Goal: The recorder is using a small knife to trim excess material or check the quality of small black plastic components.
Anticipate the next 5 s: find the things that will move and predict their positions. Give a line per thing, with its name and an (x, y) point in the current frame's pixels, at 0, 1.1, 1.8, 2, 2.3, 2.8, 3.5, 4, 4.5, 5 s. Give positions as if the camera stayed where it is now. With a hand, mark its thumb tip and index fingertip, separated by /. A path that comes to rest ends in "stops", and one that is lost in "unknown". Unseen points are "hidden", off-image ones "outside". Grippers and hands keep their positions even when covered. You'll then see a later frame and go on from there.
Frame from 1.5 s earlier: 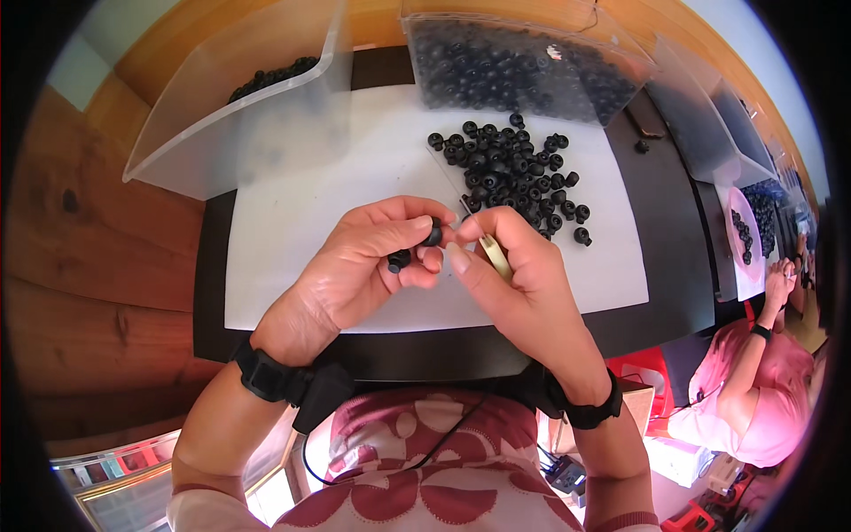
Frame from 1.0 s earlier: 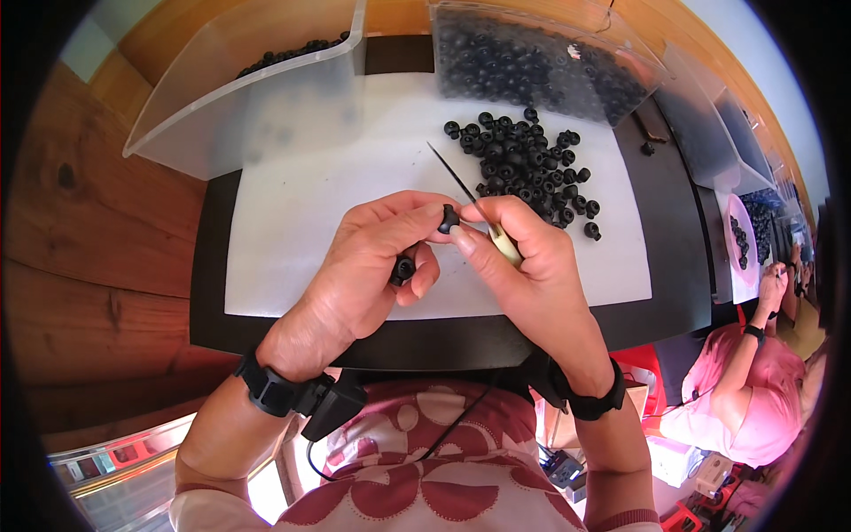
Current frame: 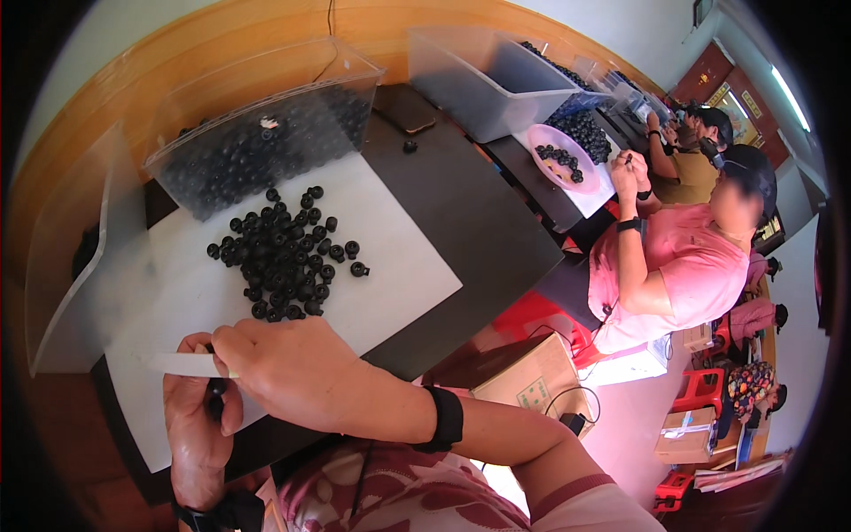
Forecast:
small knife with cream handle: (213, 366) (240, 338) (219, 317) (226, 312) (222, 312) (239, 305) (257, 373) (262, 377) (261, 373) (254, 366)
round black plastic component: hidden (231, 343) (220, 363) (225, 355) (221, 358) (225, 360) (229, 362) (229, 360) (229, 356) (225, 352)
round black plastic component: (214, 403) (238, 396) stops
left hand: (193, 352)/(214, 345) (204, 348)/(238, 343) (202, 351)/(234, 360) (205, 345)/(238, 345) (204, 345)/(233, 363) (207, 348)/(233, 370) (206, 352)/(237, 375) (206, 354)/(240, 372) (207, 352)/(241, 368) (202, 349)/(237, 357)
right hand: (237, 369)/(240, 355) (219, 360)/(220, 348) (215, 350)/(219, 354) (220, 346)/(224, 351) (218, 347)/(222, 351) (234, 345)/(243, 340) (264, 385)/(271, 366) (277, 393)/(273, 370) (276, 387)/(271, 365) (267, 378)/(267, 361)

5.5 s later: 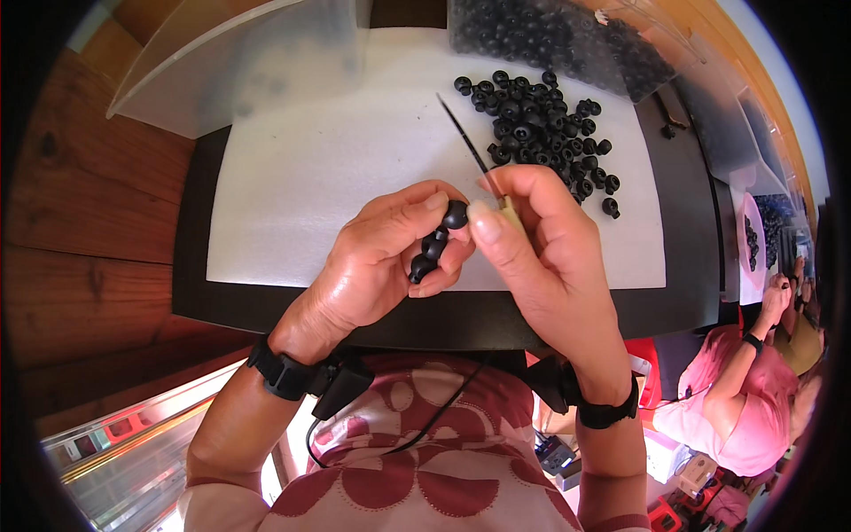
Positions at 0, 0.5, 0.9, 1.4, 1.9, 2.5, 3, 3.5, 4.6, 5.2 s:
small knife with cream handle: (495, 188) (504, 174) (521, 207) (547, 203) (545, 195) (517, 219) (490, 254) (515, 228) (496, 196) (471, 257)
round black plastic component: (455, 214) (450, 226) outside hidden hidden hidden hidden hidden hidden hidden
round black plastic component: (433, 245) (423, 258) outside (447, 180) (474, 215) (464, 216) (456, 208) (462, 236) (453, 232) (450, 217)
round black plastic component: (422, 267) (405, 276) (224, 24) (391, 236) (420, 273) (427, 274) (428, 273) (431, 282) (419, 280) (416, 275)
left hand: (434, 186)/(467, 227) (415, 167)/(455, 220) outside (427, 127)/(471, 157) (459, 185)/(493, 221) (443, 172)/(475, 239) (425, 166)/(460, 227) (439, 192)/(474, 237) (434, 187)/(461, 245) (428, 188)/(448, 236)
right hand: (474, 210)/(491, 204) (480, 203)/(486, 213) (496, 244)/(499, 236) (519, 227)/(520, 226) (517, 224)/(515, 213) (513, 251)/(519, 224) (496, 281)/(514, 257) (487, 256)/(495, 232) (469, 223)/(475, 225) (476, 283)/(494, 253)

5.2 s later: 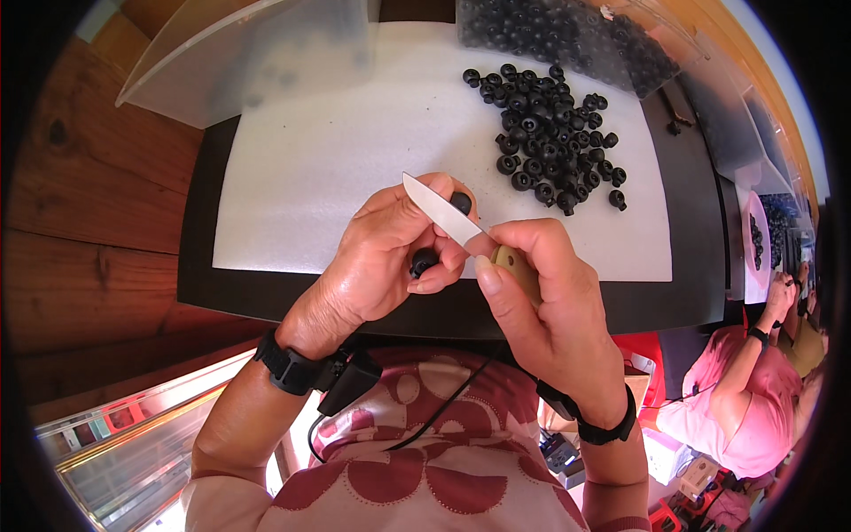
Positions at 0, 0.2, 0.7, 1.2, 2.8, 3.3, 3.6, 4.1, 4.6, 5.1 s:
small knife with cream handle: (479, 243) (478, 243) (481, 241) (478, 235) (504, 189) (559, 192) (568, 195) (504, 204) (502, 211) (528, 213)
round black plastic component: (459, 203) (460, 205) (458, 202) (457, 201) (460, 241) outside hidden hidden hidden hidden
round black plastic component: (424, 261) (423, 261) (421, 260) (422, 260) (423, 279) (206, 26) (378, 130) (490, 209) (478, 176) (487, 220)
left hand: (437, 174)/(456, 223) (440, 180)/(456, 224) (431, 174)/(455, 220) (426, 169)/(456, 213) (446, 194)/(482, 240) outside (344, 33)/(421, 68) (442, 134)/(517, 146) (443, 173)/(482, 167) (462, 189)/(500, 200)
right hand: (484, 269)/(502, 239) (482, 269)/(500, 239) (482, 266)/(501, 240) (482, 260)/(501, 240) (476, 222)/(491, 221) (529, 220)/(525, 225) (534, 220)/(538, 219) (480, 219)/(487, 196) (489, 223)/(487, 168) (494, 232)/(485, 202)

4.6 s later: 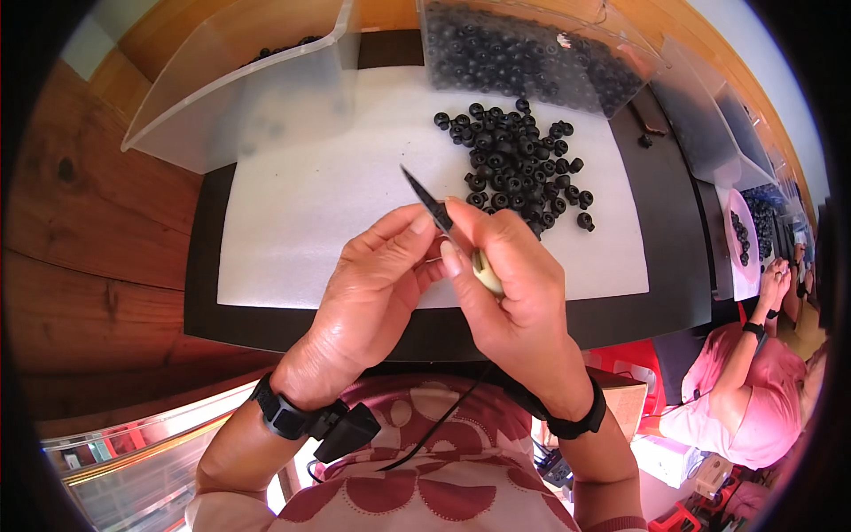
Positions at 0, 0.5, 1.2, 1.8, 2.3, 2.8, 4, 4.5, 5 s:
small knife with cream handle: (465, 246) (487, 246) (506, 215) (460, 274) (461, 271) (455, 260) (461, 214) (448, 266) (448, 266)
round black plastic component: (443, 217) (452, 255) (451, 254) (440, 238) (441, 239) (436, 232) (430, 248) (428, 236) (430, 235)
left hand: (412, 217)/(448, 207) (428, 230)/(465, 236) (431, 230)/(462, 240) (414, 215)/(441, 226) (413, 218)/(434, 228) (407, 225)/(434, 222) (412, 228)/(435, 227) (400, 225)/(427, 225) (399, 228)/(427, 226)
right hand: (455, 257)/(449, 210) (458, 265)/(450, 240) (467, 244)/(466, 240) (466, 295)/(482, 270) (466, 293)/(484, 270) (459, 281)/(476, 261) (435, 234)/(456, 234) (452, 288)/(469, 266) (451, 288)/(469, 264)

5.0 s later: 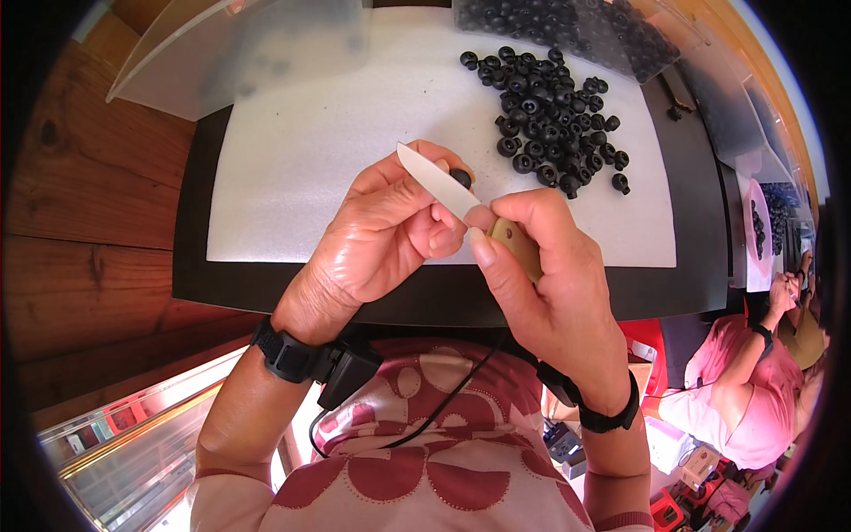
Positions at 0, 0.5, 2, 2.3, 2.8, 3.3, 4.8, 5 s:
small knife with cream handle: (479, 217) (486, 207) (476, 171) (501, 156) (564, 220) (618, 209) (525, 148) (507, 145)
left hand: (423, 168)/(454, 170) (422, 165)/(455, 162) (433, 169)/(457, 169) (423, 157)/(451, 164) outside (516, 173)/(488, 122) (437, 125)/(474, 126) (433, 129)/(471, 134)
right hand: (481, 242)/(504, 215) (486, 233)/(506, 212) (457, 192)/(477, 190) (489, 182)/(497, 192) (543, 238)/(551, 222) (600, 237)/(604, 223) (503, 172)/(513, 171) (489, 169)/(498, 166)

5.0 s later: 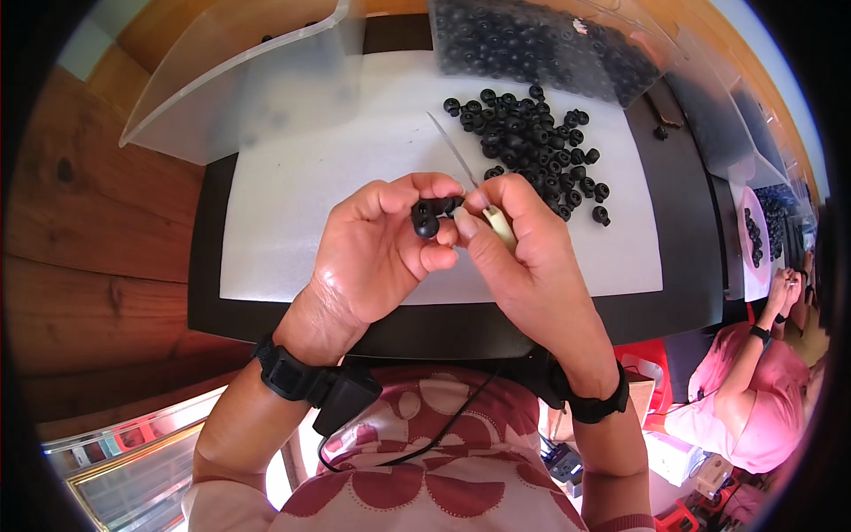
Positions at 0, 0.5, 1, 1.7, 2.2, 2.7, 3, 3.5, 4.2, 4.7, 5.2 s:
small knife with cream handle: (480, 194) (481, 188) (477, 198) (494, 191) (465, 223) (495, 202) (508, 193) (507, 200) (464, 272) stops
handful of black plastic components: (433, 214) (430, 222) (424, 231) (439, 237) (423, 260) (423, 264) (432, 271) (427, 262) (421, 258) stops
left hand: (413, 183)/(450, 184) (425, 186)/(453, 188) (420, 176)/(449, 198) (430, 186)/(461, 197) (411, 194)/(464, 233) (416, 204)/(463, 226) (422, 208)/(472, 241) (414, 207)/(455, 241) (402, 198)/(435, 242) (401, 206)/(437, 241) (403, 209)/(441, 235)
right hand: (464, 218)/(473, 213) (461, 219)/(468, 206) (451, 233)/(464, 220) (455, 220)/(455, 213) (440, 253)/(440, 220) (452, 236)/(451, 228) (459, 230)/(460, 236) (466, 230)/(474, 226) (467, 298)/(483, 269) stops

